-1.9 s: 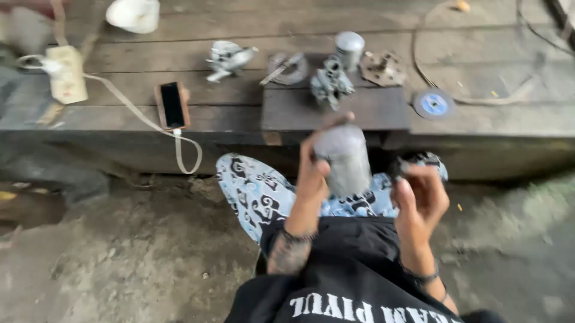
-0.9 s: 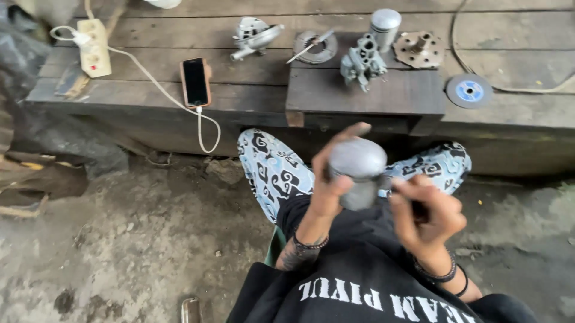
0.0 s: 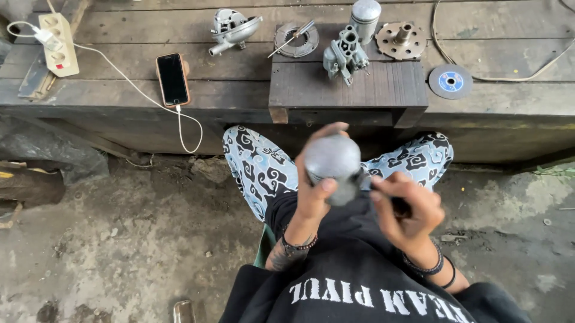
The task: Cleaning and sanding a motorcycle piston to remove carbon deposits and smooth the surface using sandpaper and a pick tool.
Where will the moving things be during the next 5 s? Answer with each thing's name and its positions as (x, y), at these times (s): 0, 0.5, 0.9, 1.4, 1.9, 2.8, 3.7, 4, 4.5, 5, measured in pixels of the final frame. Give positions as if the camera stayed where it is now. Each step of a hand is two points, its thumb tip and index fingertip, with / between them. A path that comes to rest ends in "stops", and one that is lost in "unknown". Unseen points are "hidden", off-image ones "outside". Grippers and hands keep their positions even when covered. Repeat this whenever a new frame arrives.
silver aluminum piston: (333, 167) (330, 168) (325, 165) (325, 168) (327, 168) (347, 170) (349, 174) (356, 175) (360, 182) (348, 183)
small brush with blue handle: (379, 189) (380, 186) (374, 196) (374, 196) (374, 196) (395, 165) (415, 201) (408, 191) (412, 174) (392, 177)
left hand: (337, 188)/(344, 137) (352, 196)/(328, 137) (348, 191)/(321, 137) (349, 194)/(325, 138) (351, 197)/(329, 140) (372, 194)/(341, 147) (367, 195)/(350, 163) (371, 191)/(360, 159) (382, 195)/(371, 165) (369, 193)/(356, 162)
right hand: (370, 189)/(372, 185) (371, 184)/(371, 179) (367, 195)/(368, 191) (366, 193)/(366, 190) (363, 195)/(363, 190) (399, 166)/(386, 153) (404, 198)/(406, 191) (399, 188)/(402, 183) (400, 171)/(405, 165) (386, 174)/(389, 175)

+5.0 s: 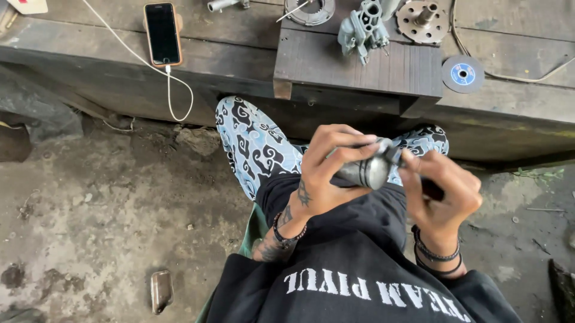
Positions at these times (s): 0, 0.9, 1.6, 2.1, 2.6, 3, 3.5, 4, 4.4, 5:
silver aluminum piston: (363, 169) (361, 165) (365, 170) (366, 190) (356, 178) (360, 178) (348, 168) (353, 170) (354, 169) (361, 168)
small brush with blue handle: (407, 166) (411, 166) (417, 162) (405, 177) (391, 190) (395, 189) (385, 204) (389, 198) (390, 197) (393, 192)
left hand: (385, 180)/(375, 147) (387, 185)/(361, 143) (393, 196)/(368, 150) (392, 229)/(368, 165) (381, 214)/(357, 160) (382, 217)/(366, 153) (369, 210)/(352, 143) (379, 208)/(358, 143) (380, 206)/(350, 140) (392, 203)/(365, 139)
right hand: (402, 162)/(404, 164) (403, 160)/(405, 176) (410, 159)/(410, 158) (403, 173)/(408, 180) (389, 187)/(383, 186) (390, 186)/(385, 184) (386, 196)/(375, 194) (384, 192)/(382, 197) (387, 194)/(383, 195) (387, 190)/(385, 185)

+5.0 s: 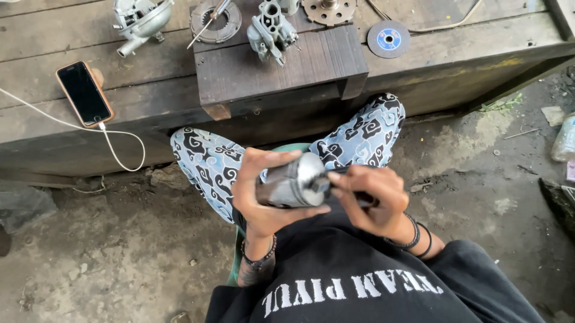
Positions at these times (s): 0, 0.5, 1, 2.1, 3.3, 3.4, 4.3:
silver aluminum piston: (291, 182) (289, 173) (286, 157) (286, 166) (294, 174) stops
small brush with blue handle: (340, 188) (335, 199) (326, 180) (338, 162) (359, 163) (357, 156) (368, 141)
left hand: (331, 206)/(285, 153) (312, 208)/(265, 144) (253, 154)/(289, 116) (291, 187)/(271, 129) (273, 185)/(285, 130) (265, 186)/(285, 132) (287, 209)/(284, 135)
right hand: (333, 188)/(330, 184) (333, 197)/(327, 193) (322, 183)/(320, 167) (332, 169)/(333, 150) (325, 204)/(344, 175) (327, 195)/(348, 161) (339, 174)/(358, 148)

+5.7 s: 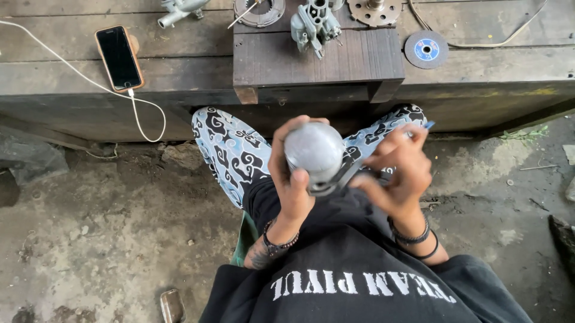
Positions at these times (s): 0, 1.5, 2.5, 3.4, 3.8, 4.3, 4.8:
silver aluminum piston: (314, 157) (307, 142) (316, 156) (313, 145) (323, 148) (316, 147) (312, 143)
small brush with blue handle: (378, 158) (365, 147) (367, 161) (359, 161) (362, 162) (353, 167) (351, 168)
left hand: (303, 179)/(307, 118) (291, 162)/(289, 107) (334, 197)/(309, 118) (289, 150)/(302, 104) (308, 150)/(318, 109) (299, 147)/(309, 109) (290, 142)/(301, 106)
right hand: (346, 186)/(365, 163) (366, 152)/(367, 139) (362, 164)/(368, 152) (353, 160)/(356, 153) (357, 162)/(356, 160) (350, 166)/(346, 162) (346, 166)/(343, 163)

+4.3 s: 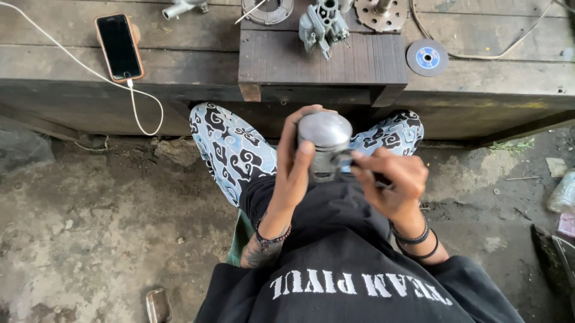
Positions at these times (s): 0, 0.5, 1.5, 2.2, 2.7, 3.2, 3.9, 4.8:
silver aluminum piston: (324, 145) (320, 141) (314, 142) (314, 147) (313, 149) (363, 151) (396, 154) (337, 130)
small brush with blue handle: (358, 167) (356, 168) (366, 168) (361, 169) (373, 137) (415, 173) (449, 146) (368, 168)
left hand: (308, 144)/(319, 107) (300, 139)/(311, 104) (298, 147)/(303, 94) (333, 172)/(298, 125) (328, 178)/(294, 114) (351, 171)/(346, 106) (376, 175)/(381, 151) (336, 165)/(311, 141)
right hand: (356, 166)/(351, 162) (352, 166)/(348, 163) (355, 170)/(360, 158) (352, 167)/(358, 165) (371, 142)/(373, 135) (366, 190)/(380, 130) (417, 163)/(415, 116) (367, 164)/(362, 165)

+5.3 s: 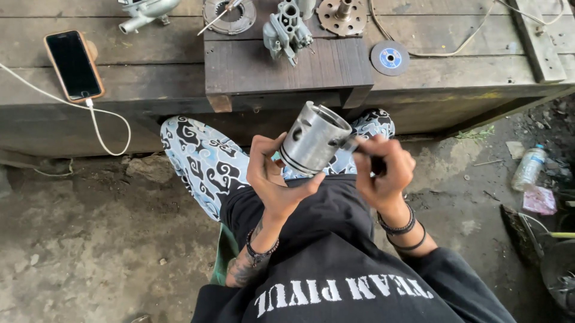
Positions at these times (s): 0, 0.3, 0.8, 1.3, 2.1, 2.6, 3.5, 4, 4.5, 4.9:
silver aluminum piston: (315, 138) (316, 140) (305, 135) (314, 133) (289, 137) (307, 151) (366, 178) (368, 188) (366, 181) (350, 177)
small brush with blue handle: (362, 153) (353, 157) (366, 138) (339, 173) (362, 138) (391, 142) (414, 181) (413, 190) (410, 165) (419, 163)
left hand: (322, 171)/(285, 150) (322, 153)/(287, 149) (311, 155)/(277, 138) (315, 149)/(296, 142) (253, 131)/(272, 96) (278, 152)/(294, 110) (336, 184)/(355, 146) (347, 220)/(351, 164) (350, 204)/(352, 171) (325, 183)/(342, 158)
right hand: (355, 153)/(358, 146) (351, 158)/(348, 154) (355, 131)/(354, 129) (333, 168)/(326, 166) (368, 135)/(355, 132) (363, 145)/(368, 158) (403, 181)/(400, 193) (398, 198)/(395, 208) (397, 166)/(398, 181) (397, 164)/(396, 179)

